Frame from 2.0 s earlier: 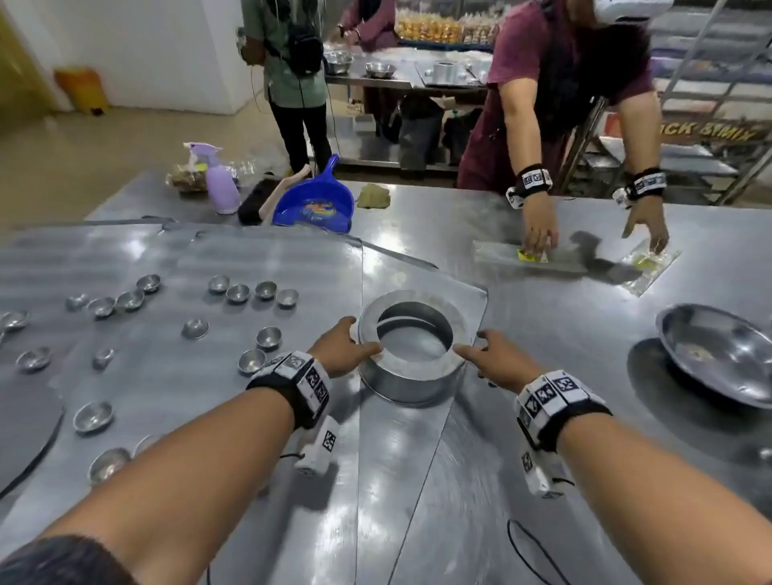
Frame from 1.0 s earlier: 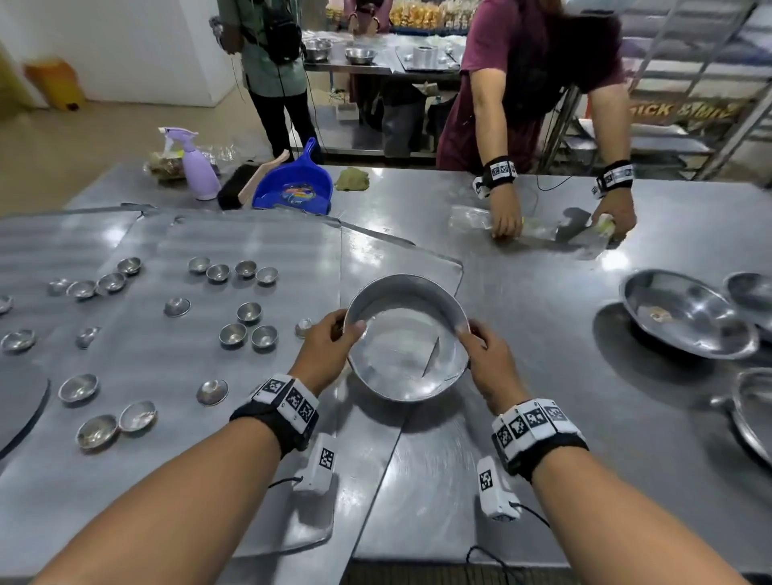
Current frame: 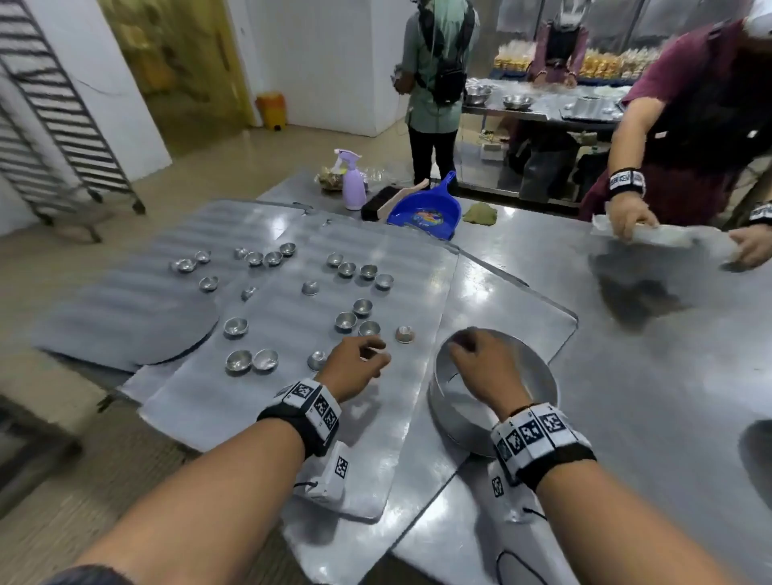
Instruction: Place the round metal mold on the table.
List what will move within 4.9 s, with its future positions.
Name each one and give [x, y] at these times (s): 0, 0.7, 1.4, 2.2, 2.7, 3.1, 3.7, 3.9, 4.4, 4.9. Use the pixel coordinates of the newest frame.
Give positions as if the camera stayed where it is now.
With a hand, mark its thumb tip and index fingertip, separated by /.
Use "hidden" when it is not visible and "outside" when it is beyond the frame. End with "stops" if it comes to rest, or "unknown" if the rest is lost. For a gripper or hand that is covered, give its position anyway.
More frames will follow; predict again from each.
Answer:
round metal mold: [495, 392] [495, 392] [495, 392] [495, 392] [495, 392] [495, 392] [495, 392] [495, 392] [495, 392] [480, 409]
flat round metal disc: [157, 326] [157, 326] [171, 336] [172, 331] [137, 297] [138, 304] [241, 309] [290, 316] [423, 352] [466, 335]
left hand: [388, 355]/[386, 346] [108, 363]/[107, 368] [123, 345]/[114, 335] [130, 327]/[124, 334] [73, 299]/[81, 308] [75, 301]/[68, 295] [202, 279]/[209, 265] [259, 284]/[264, 271] [391, 319]/[394, 298] [440, 306]/[443, 285]
right hand: [451, 342]/[451, 339] [187, 335]/[195, 337] [190, 317]/[212, 305] [198, 316]/[206, 304] [167, 278]/[176, 279] [173, 277]/[172, 273] [267, 292]/[276, 286] [322, 303]/[331, 294] [468, 346]/[477, 331] [538, 389]/[544, 385]

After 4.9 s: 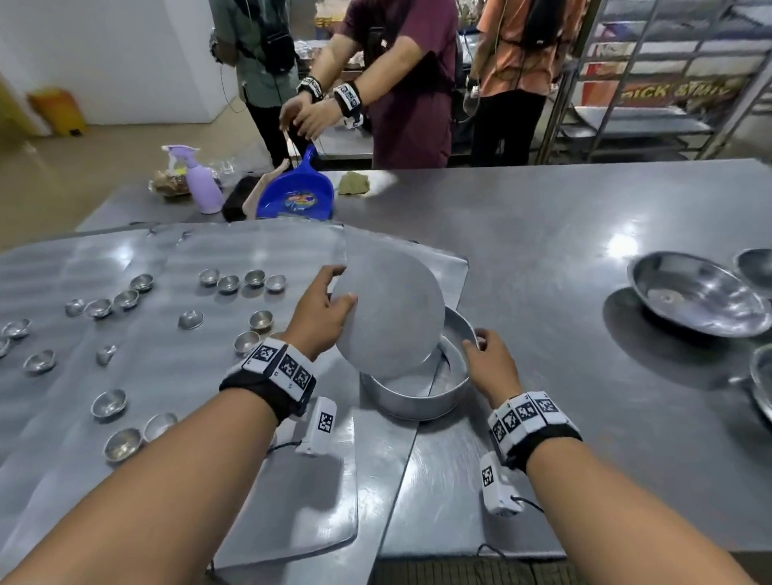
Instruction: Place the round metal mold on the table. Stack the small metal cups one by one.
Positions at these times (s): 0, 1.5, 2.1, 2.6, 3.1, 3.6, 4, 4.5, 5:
round metal mold: [422, 376] [418, 357] [445, 361] [515, 380] [509, 374] stops
flat round metal disc: [388, 312] [417, 364] [442, 365] [511, 386] [506, 379] stops
small metal cup: [160, 427] [160, 427] [160, 427] [160, 427] [160, 427] [160, 427] [160, 427] [166, 424] [185, 426]
small metal cup: [261, 436] [261, 436] [261, 436] [261, 436] [261, 436] [261, 436] [263, 437] [265, 437] [275, 427]
left hand: [354, 294]/[350, 271] [384, 346]/[366, 313] [410, 369]/[400, 337] [477, 383]/[478, 349] [482, 383]/[472, 355] [459, 364]/[446, 355] [322, 381]/[319, 384] [162, 430]/[156, 414] [153, 424]/[167, 405]
right hand: [466, 338]/[469, 332] [474, 344]/[472, 333] [501, 364]/[502, 340] [578, 397]/[581, 376] [571, 379]/[570, 360] [562, 349]/[563, 342] [376, 348]/[377, 343] [250, 442]/[253, 401] [251, 443]/[258, 408]

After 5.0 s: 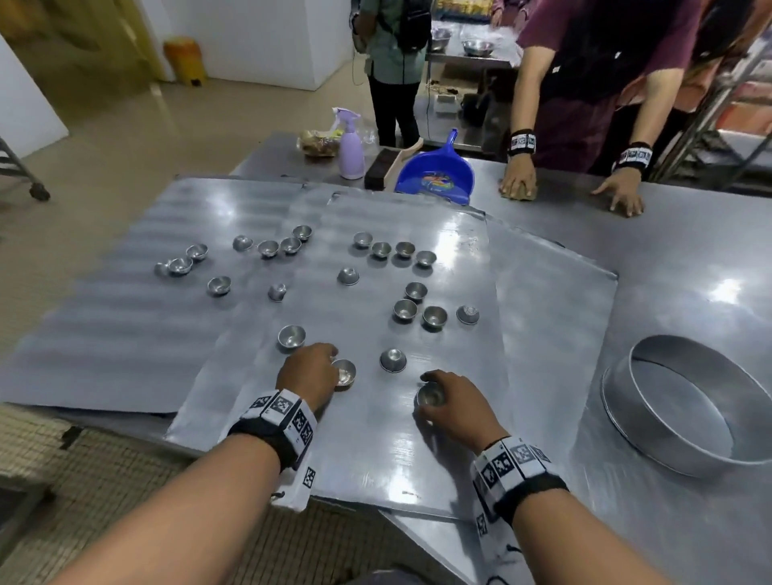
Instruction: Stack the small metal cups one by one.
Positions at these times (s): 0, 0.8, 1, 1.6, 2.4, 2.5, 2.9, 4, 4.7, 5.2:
small metal cup: [343, 374] [368, 374] [364, 382] [350, 399] [344, 406] [339, 406] [269, 417] [333, 393] [327, 395] [327, 400]
small metal cup: [429, 397] [441, 399] [443, 401] [449, 389] [353, 401] [339, 405] hidden hidden hidden hidden
small metal cup: [310, 377] [310, 377] [310, 377] [310, 377] [310, 377] [310, 377] [310, 377] [384, 372] hidden hidden
left hand: [329, 366]/[336, 351] [363, 368]/[378, 376] [360, 380]/[377, 386] [354, 407]/[360, 394] [344, 412]/[352, 406] [337, 411]/[345, 405] [263, 423]/[270, 414] [330, 397]/[340, 387] [313, 395]/[326, 397] [327, 406]/[331, 400]
right hand: [419, 406]/[421, 375] [430, 412]/[435, 378] [432, 414]/[436, 379] [437, 406]/[440, 377] [340, 431]/[343, 381] [336, 435]/[340, 381] [320, 396]/[323, 369] [372, 384]/[375, 360] [348, 399]/[352, 368] [396, 378]/[390, 351]

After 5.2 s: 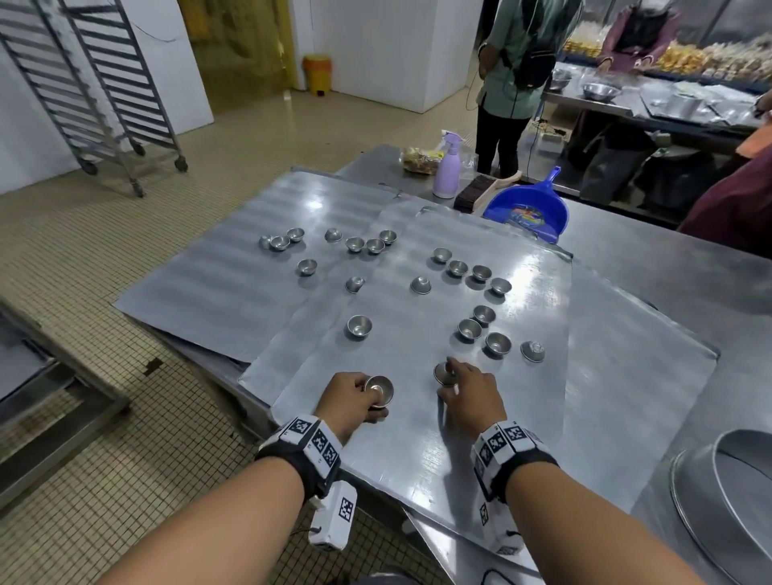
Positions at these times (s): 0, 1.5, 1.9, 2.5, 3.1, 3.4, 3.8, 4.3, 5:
small metal cup: [378, 391] [363, 387] [389, 383] [376, 377] [360, 362] [313, 341] [302, 341] [315, 339] [383, 354]
small metal cup: [445, 373] [420, 363] [460, 392] [452, 398] [364, 358] hidden hidden hidden hidden
small metal cup: [358, 327] [358, 327] [358, 327] [358, 327] [358, 327] [358, 327] [359, 325] [365, 335] [434, 362]
left hand: [377, 396]/[382, 391] [362, 390]/[365, 387] [389, 389]/[393, 385] [373, 383]/[382, 376] [352, 352]/[364, 362] [317, 341]/[321, 344] [303, 343]/[306, 343] [313, 341]/[320, 339] [383, 355]/[388, 356]
right hand: [447, 390]/[446, 363] [413, 371]/[416, 351] [443, 404]/[455, 397] [435, 410]/[443, 392] [345, 368]/[365, 341] [350, 346]/[361, 333] [354, 327]/[361, 300] [356, 345]/[359, 341] [419, 369]/[438, 345]

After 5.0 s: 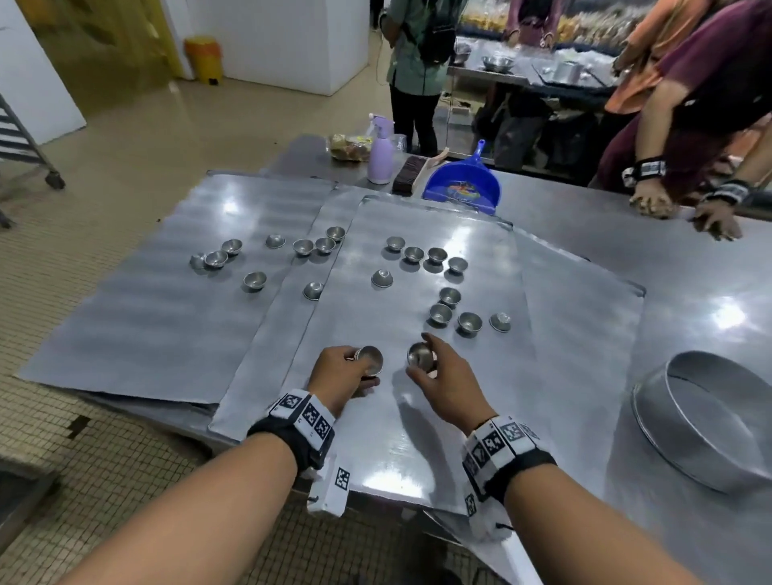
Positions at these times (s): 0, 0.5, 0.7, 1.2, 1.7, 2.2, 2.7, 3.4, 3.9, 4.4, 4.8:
small metal cup: [368, 361] [407, 356] [416, 352] [407, 352] [407, 353] [408, 352] [407, 354] [399, 363] [395, 350] stops
small metal cup: [469, 323] [469, 323] [469, 323] [469, 323] [470, 321] [467, 342] [462, 362] [405, 357] hidden hidden hidden
small metal cup: [440, 314] [440, 314] [440, 314] [440, 314] [440, 314] [440, 314] [440, 314] [440, 314] [440, 314] [440, 315] [444, 338]
left hand: [368, 362]/[374, 361] [393, 344]/[407, 354] [414, 347]/[415, 361] [405, 354]/[410, 354] [405, 353]/[409, 353] [406, 352]/[411, 352] [405, 355]/[410, 355] [389, 352]/[400, 363] [395, 352]/[398, 352] stops
right hand: [409, 368]/[421, 339] [405, 361]/[413, 335] [411, 358]/[422, 330] [482, 330]/[488, 322] [462, 327]/[471, 305] [457, 348]/[464, 342] [448, 367]/[456, 354] [396, 368]/[408, 338] [440, 341]/[442, 333] [439, 331]/[438, 321] [437, 346]/[446, 324]

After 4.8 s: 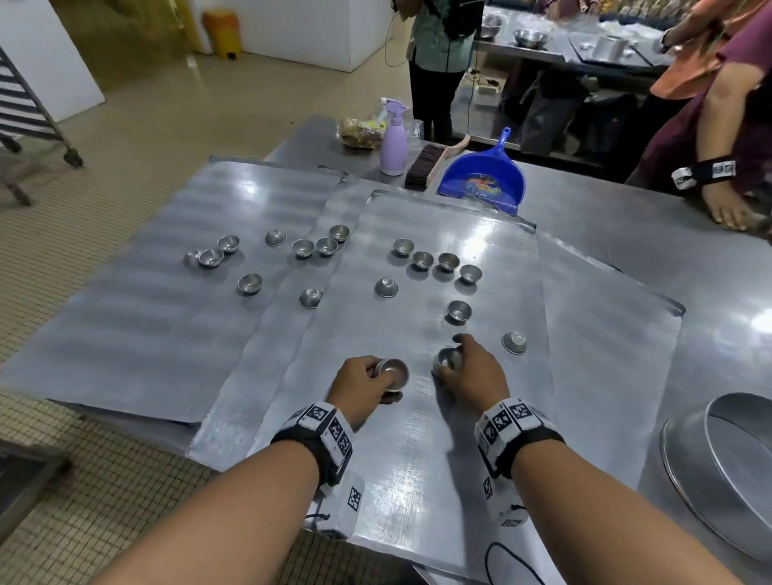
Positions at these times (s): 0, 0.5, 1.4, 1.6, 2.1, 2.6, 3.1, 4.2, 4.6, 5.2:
small metal cup: [392, 374] [393, 376] [441, 389] [436, 376] [434, 378] [433, 377] [434, 379] [415, 352] [394, 344] [386, 338]
small metal cup: [449, 359] [457, 400] [444, 387] hidden hidden hidden hidden hidden hidden hidden
small metal cup: [515, 343] [515, 343] [515, 343] [515, 343] [512, 342] [510, 357] [496, 375] [459, 358] [403, 339] hidden
left hand: [395, 377]/[396, 373] [396, 377]/[399, 373] [438, 378]/[442, 389] [436, 378]/[438, 384] [436, 378]/[438, 386] [435, 378]/[438, 386] [434, 380]/[435, 386] [418, 349]/[423, 348] [390, 327]/[403, 340] [385, 338]/[388, 333]
right hand: [439, 369]/[452, 343] [446, 409]/[457, 385] [429, 402]/[448, 361] [465, 394]/[472, 372] [511, 351]/[518, 331] [502, 363]/[509, 349] [483, 383]/[495, 354] [446, 369]/[460, 341] [388, 352]/[408, 322] [453, 316]/[464, 309]

